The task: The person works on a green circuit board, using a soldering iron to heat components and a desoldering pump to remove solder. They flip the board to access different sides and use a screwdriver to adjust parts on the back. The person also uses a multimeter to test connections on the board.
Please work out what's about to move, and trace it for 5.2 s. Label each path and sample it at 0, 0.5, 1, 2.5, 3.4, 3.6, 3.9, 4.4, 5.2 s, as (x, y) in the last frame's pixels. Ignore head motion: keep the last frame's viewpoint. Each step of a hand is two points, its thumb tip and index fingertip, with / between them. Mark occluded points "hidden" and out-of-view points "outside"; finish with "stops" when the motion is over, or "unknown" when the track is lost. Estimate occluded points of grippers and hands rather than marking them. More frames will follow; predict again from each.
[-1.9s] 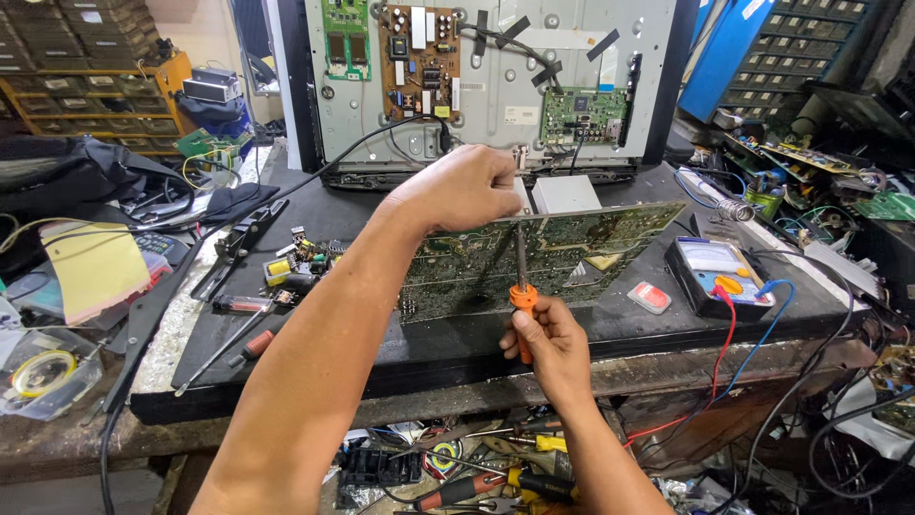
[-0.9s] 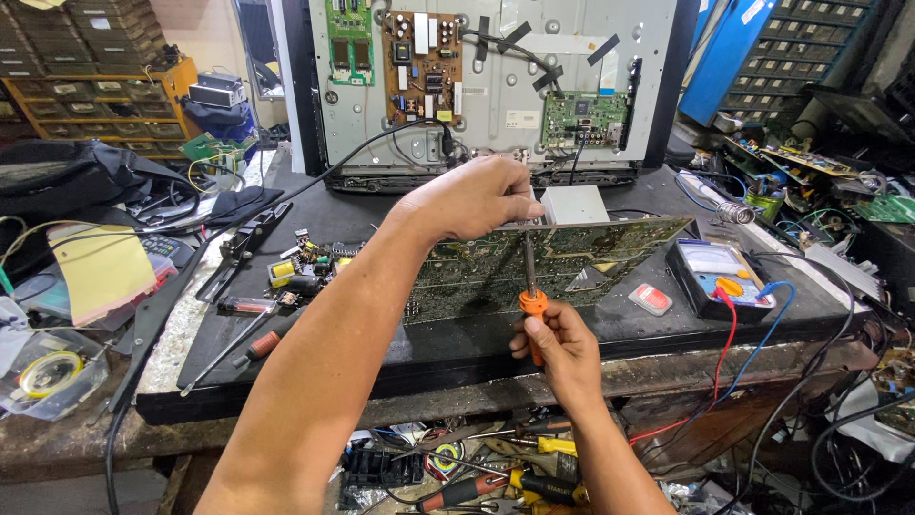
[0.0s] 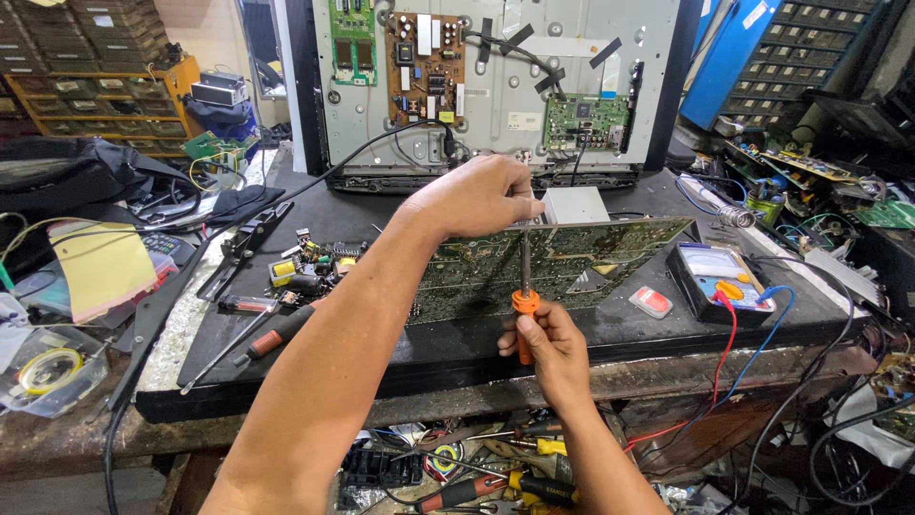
large green and brown circuit board: (535, 267) (535, 267) (536, 265) (533, 267) (537, 268) (536, 268) (533, 267) (538, 270) (565, 301)
orange-handled soldering iron: (525, 302) (516, 302) (515, 303) (532, 297) (526, 302) (518, 301) (514, 301) (659, 317) (740, 316)
left hand: (539, 210)/(516, 215) (533, 210)/(512, 215) (527, 217)/(505, 220) (526, 210)/(508, 211) (523, 219)/(510, 214) (521, 221)/(510, 215) (519, 217)/(511, 213) (524, 208)/(522, 202) (350, 241)/(356, 239)
right hand: (525, 321)/(520, 310) (516, 322)/(512, 312) (515, 323)/(511, 313) (531, 315)/(528, 306) (525, 320)/(521, 310) (517, 321)/(514, 310) (510, 319)/(509, 309) (606, 326)/(627, 315) (703, 292)/(711, 286)

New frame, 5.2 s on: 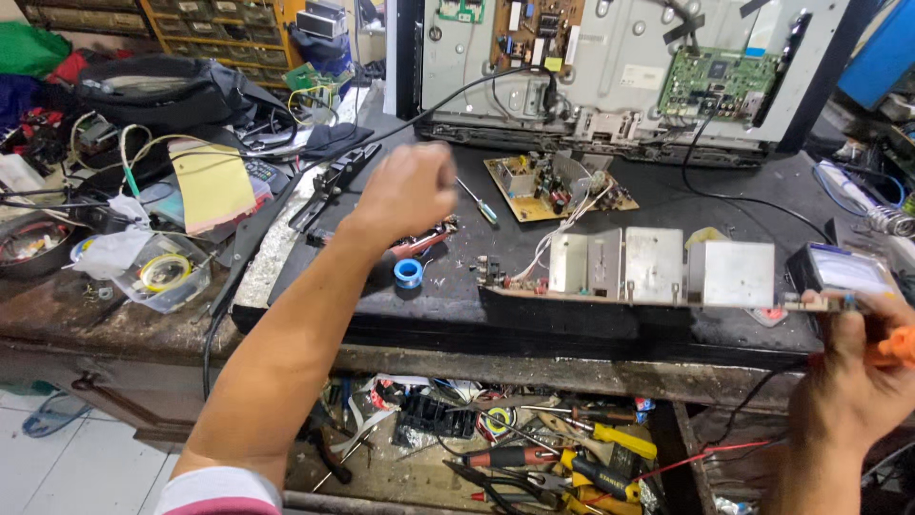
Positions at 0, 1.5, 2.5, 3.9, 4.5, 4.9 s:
large green and brown circuit board: (661, 289) (605, 372) (603, 365) stops
orange-handled soldering iron: (898, 346) (792, 497) (781, 494) (771, 486) stops
left hand: (439, 191)/(444, 190) (508, 426)/(508, 387) (502, 388)/(494, 386) (510, 400)/(490, 383) (508, 399)/(488, 383) (544, 386)/(529, 376)
right hand: (850, 309)/(862, 303) (733, 466)/(768, 444) (720, 468)/(750, 444) (710, 464)/(738, 442) (711, 462)/(733, 445) (710, 462)/(732, 446)

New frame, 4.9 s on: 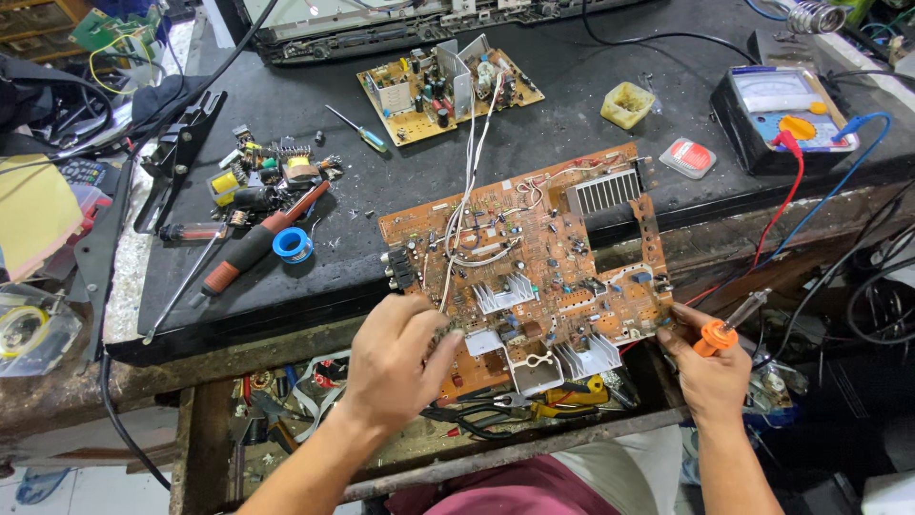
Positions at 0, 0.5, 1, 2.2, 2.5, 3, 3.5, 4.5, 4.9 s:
large green and brown circuit board: (529, 272) (522, 276) (522, 267) (521, 279) (528, 279) (534, 278) (541, 281) (550, 272) (584, 21)
orange-handled soldering iron: (718, 335) (713, 334) (723, 345) (737, 358) (736, 357) (734, 355) (734, 350) (779, 323) outside
left hand: (460, 331)/(441, 325) (488, 270)/(532, 254) (547, 330)/(558, 323) (373, 244)/(368, 216) (409, 280)/(396, 234) (406, 278)/(394, 233) (415, 271)/(416, 233) (381, 205)/(388, 214) (306, 53)/(322, 36)
right hand: (661, 331)/(679, 310) (654, 328)/(678, 305) (660, 333)/(683, 314) (671, 338)/(690, 323) (673, 338)/(690, 323) (676, 338)/(684, 321) (676, 339)/(687, 312) (722, 305)/(728, 271) (841, 156)/(891, 99)

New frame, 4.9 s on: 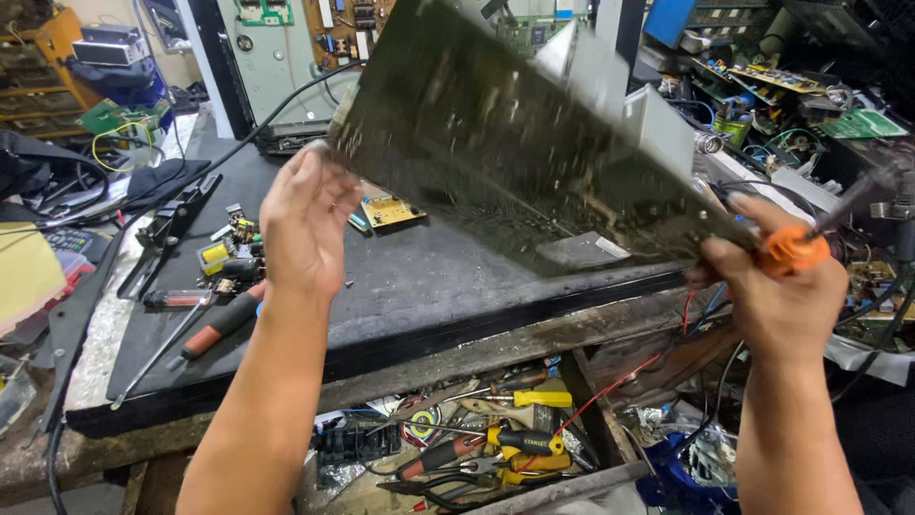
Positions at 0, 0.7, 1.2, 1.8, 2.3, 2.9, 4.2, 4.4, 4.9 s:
large green and brown circuit board: (522, 150) (483, 258) (483, 254) (461, 262) (458, 259) (456, 264) (431, 278) stops
orange-handled soldering iron: (795, 249) (638, 316) (670, 331) (625, 329) (529, 332) (632, 326) (595, 394) stops
left hand: (314, 161)/(326, 149) (389, 260)/(370, 234) (436, 335)/(426, 307) (406, 350)/(405, 316) (404, 350)/(391, 313) (389, 323)/(396, 298) (346, 367)/(348, 332) stops
right hand: (709, 247)/(733, 210) (599, 319)/(615, 309) (661, 360)/(694, 347) (662, 373)/(651, 318) (543, 344)/(548, 326) (631, 340)/(655, 327) (589, 411)/(602, 401) stops

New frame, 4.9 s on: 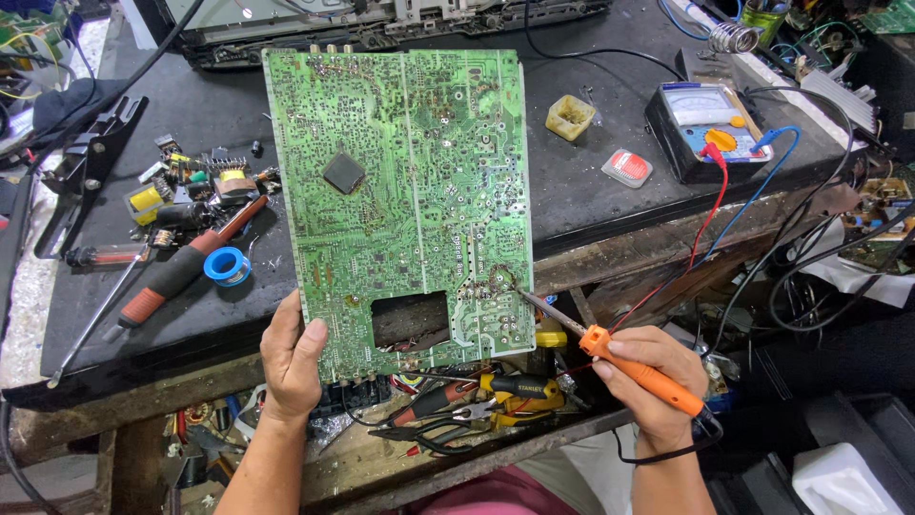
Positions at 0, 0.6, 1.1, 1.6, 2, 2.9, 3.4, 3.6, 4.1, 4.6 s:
orange-handled soldering iron: (603, 345) (601, 343) (599, 339) (602, 347) (585, 349) (592, 338) (580, 339) stops
right hand: (596, 363)/(612, 351) (595, 361)/(612, 348) (595, 360)/(615, 340) (600, 367)/(614, 347) (582, 370)/(596, 349) (585, 358)/(606, 340) (576, 360)/(592, 341) stops

